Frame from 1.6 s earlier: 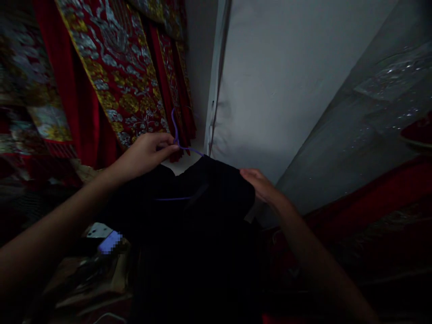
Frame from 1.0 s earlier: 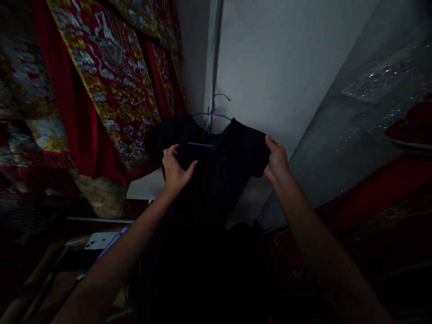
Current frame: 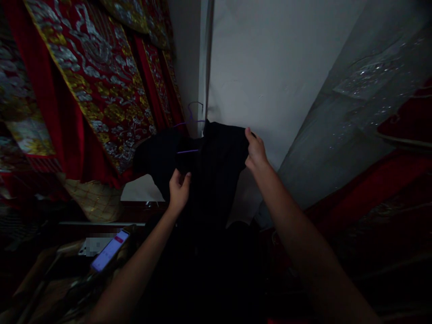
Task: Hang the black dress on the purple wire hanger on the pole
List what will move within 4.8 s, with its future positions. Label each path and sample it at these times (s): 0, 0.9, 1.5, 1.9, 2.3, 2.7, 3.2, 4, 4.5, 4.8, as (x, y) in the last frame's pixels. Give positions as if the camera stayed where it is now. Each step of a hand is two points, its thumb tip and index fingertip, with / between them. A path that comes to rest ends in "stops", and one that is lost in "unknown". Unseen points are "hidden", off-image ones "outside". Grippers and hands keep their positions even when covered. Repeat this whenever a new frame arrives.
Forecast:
black dress: (204, 180) (202, 191) (197, 187) (202, 190) (198, 191) (194, 188) (200, 192) (193, 219) (207, 216) (205, 196)
purple wire hanger: (191, 131) (199, 143) stops
left hand: (192, 174)/(189, 170) (189, 193)/(190, 195) (190, 202)/(191, 204) (200, 223)/(201, 221) (203, 223)/(205, 223) (199, 210)/(200, 207) (200, 148)/(201, 151) (177, 185)/(180, 187) (201, 205)/(205, 205) (191, 207)/(191, 203)
right hand: (246, 127)/(240, 133) (250, 158)/(248, 157) (197, 205)/(198, 220) (197, 210)/(198, 226) (205, 181)/(204, 188) (202, 147)/(202, 156) (202, 153)/(201, 166) (202, 206)/(203, 206) (209, 188)/(210, 193) (214, 156)/(211, 155)

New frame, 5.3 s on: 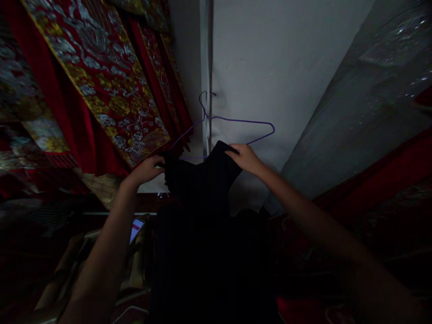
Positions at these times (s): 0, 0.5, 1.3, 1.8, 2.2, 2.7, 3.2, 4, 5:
black dress: (204, 187) (204, 188) (213, 176) (212, 175) (208, 173) (198, 199) (214, 169) (204, 177) (202, 177)
purple wire hanger: (209, 131) (208, 133) (203, 124) (201, 122) (175, 129) (203, 158) (214, 111) (216, 127) (216, 127)
left hand: (165, 171)/(166, 170) (172, 155)/(172, 158) (179, 132)/(182, 129) (169, 132)/(167, 125) (183, 126)/(178, 123) (228, 142)/(236, 138) (184, 169)/(192, 166) (198, 191)/(201, 192) (185, 194)/(172, 188)

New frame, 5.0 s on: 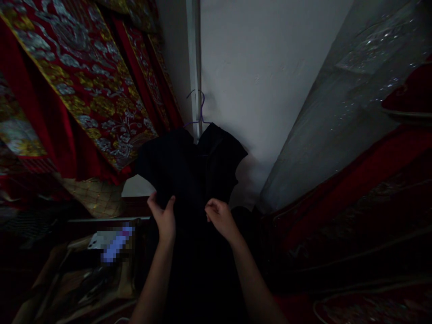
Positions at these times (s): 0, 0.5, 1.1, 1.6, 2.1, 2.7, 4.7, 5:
black dress: (192, 178) (204, 174) (198, 176) (203, 179) (192, 177) (205, 222) (205, 176) (204, 176)
left hand: (175, 196)/(161, 191) (205, 214)/(210, 211) (207, 210)/(212, 207) (204, 141)/(206, 142) (150, 169)/(153, 174) (205, 183)/(207, 186) (192, 132)/(186, 129) (173, 132)/(174, 135)
right hand: (206, 207)/(206, 211) (210, 203)/(208, 207) (208, 135)/(208, 139) (207, 147)/(209, 152) (203, 185)/(205, 189) (199, 205)/(198, 198) unknown

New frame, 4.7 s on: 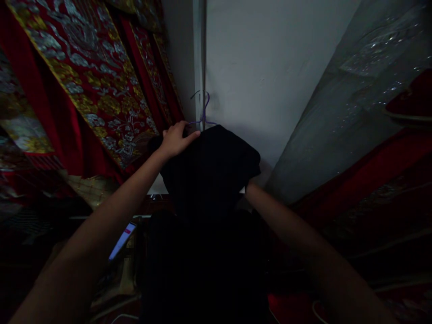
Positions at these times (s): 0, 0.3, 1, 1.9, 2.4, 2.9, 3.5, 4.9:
black dress: (208, 176) (207, 175) (218, 169) (187, 192) (200, 172) (206, 166) (209, 177) (208, 177)
purple wire hanger: (204, 125) (204, 125) (217, 102) (167, 149) (183, 129) (197, 117) (197, 132) (197, 132)
left hand: (196, 132)/(190, 128) (178, 131)/(178, 134) (196, 115)/(202, 124) (172, 137)/(170, 138) (185, 152)/(190, 145) (188, 167)/(196, 157) (205, 199)/(204, 201) (210, 209)/(206, 214)

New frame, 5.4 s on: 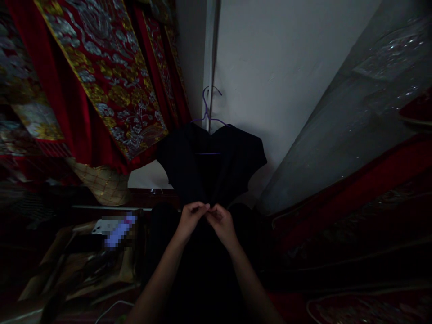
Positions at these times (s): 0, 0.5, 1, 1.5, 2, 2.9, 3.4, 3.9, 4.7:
black dress: (211, 176) (217, 177) (212, 182) (213, 181) (224, 180) (201, 218) (210, 215) (220, 190) (213, 185)
purple wire hanger: (207, 128) (207, 128) (207, 128) (207, 128) (207, 128) (207, 128) (207, 128) (207, 128) (212, 135)
left hand: (211, 205)/(209, 212) (209, 133)/(206, 143) (210, 137)/(208, 147) (208, 157)/(205, 163) (204, 142)/(191, 132) (182, 184)/(185, 186) (218, 183)/(220, 177) (197, 193)/(191, 194) (165, 168)/(160, 167)
right hand: (205, 212)/(210, 217) (209, 204)/(215, 209) (219, 155)/(220, 142) (215, 126)/(217, 134) (286, 156)/(284, 158) (226, 189)/(225, 187) (214, 177)/(206, 182) (224, 154)/(218, 151) (234, 150)/(235, 156)

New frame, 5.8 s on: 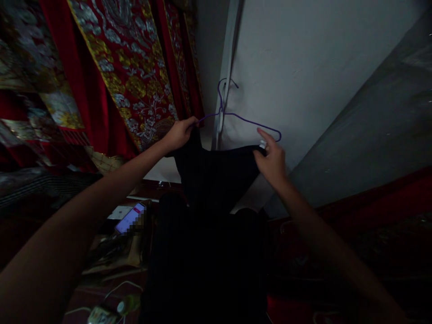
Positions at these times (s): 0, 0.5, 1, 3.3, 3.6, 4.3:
black dress: (217, 178) (231, 163) (221, 163) (206, 169) (204, 172) (222, 179)
purple wire hanger: (224, 127) (218, 118) (216, 114) (227, 123) stops
left hand: (192, 128)/(200, 127) (187, 115)/(186, 120) (189, 120)/(187, 124) (196, 195)/(201, 188) (195, 203)/(200, 198) (204, 202)/(202, 206)

